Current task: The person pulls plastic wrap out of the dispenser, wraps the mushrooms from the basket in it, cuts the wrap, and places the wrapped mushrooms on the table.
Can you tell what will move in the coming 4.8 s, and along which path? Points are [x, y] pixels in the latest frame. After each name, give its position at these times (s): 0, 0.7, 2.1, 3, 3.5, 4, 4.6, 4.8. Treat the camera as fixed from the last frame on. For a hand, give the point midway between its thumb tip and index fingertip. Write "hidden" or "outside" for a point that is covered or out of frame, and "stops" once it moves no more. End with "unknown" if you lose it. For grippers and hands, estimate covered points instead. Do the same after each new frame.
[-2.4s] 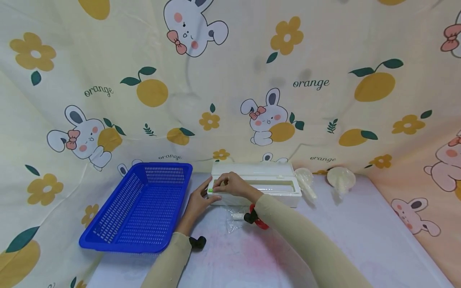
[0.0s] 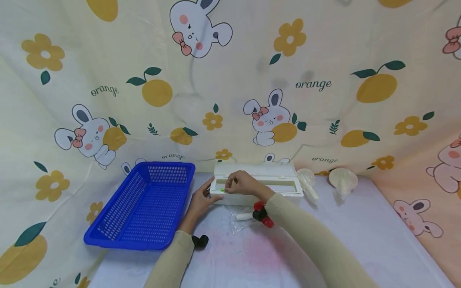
sheet of clear plastic wrap: [242, 218] [242, 218] [242, 218] [242, 218] [242, 218] [266, 216] [271, 217] [273, 217]
green sliding cutter of the wrap dispenser: [223, 190] [245, 190] [294, 193] [300, 192] stops
left hand: [222, 185] [222, 186] [223, 186] [223, 186] [223, 188] [225, 198] [239, 215] [243, 219]
right hand: [231, 190] [253, 191] [300, 194] [307, 194] [300, 194] [299, 201] [290, 217] [286, 220]

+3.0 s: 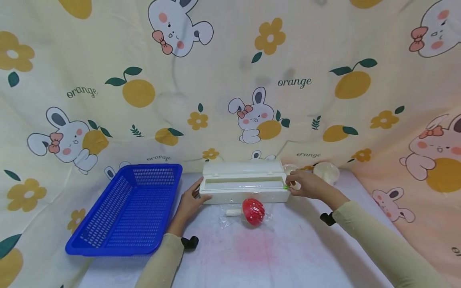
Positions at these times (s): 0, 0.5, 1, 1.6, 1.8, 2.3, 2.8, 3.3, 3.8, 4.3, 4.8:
sheet of clear plastic wrap: [245, 211] [245, 211] [246, 212] [251, 213] [253, 212] [253, 212] [255, 211] [255, 212] [253, 213] [250, 211] [251, 209]
left hand: [211, 185] [211, 187] [213, 197] [228, 213] [231, 217] [236, 221] [235, 213] stops
right hand: [293, 189] [287, 190] [285, 196] [277, 212] [274, 215] [269, 216] [268, 212] [276, 215] [272, 219] [267, 215] [268, 210]

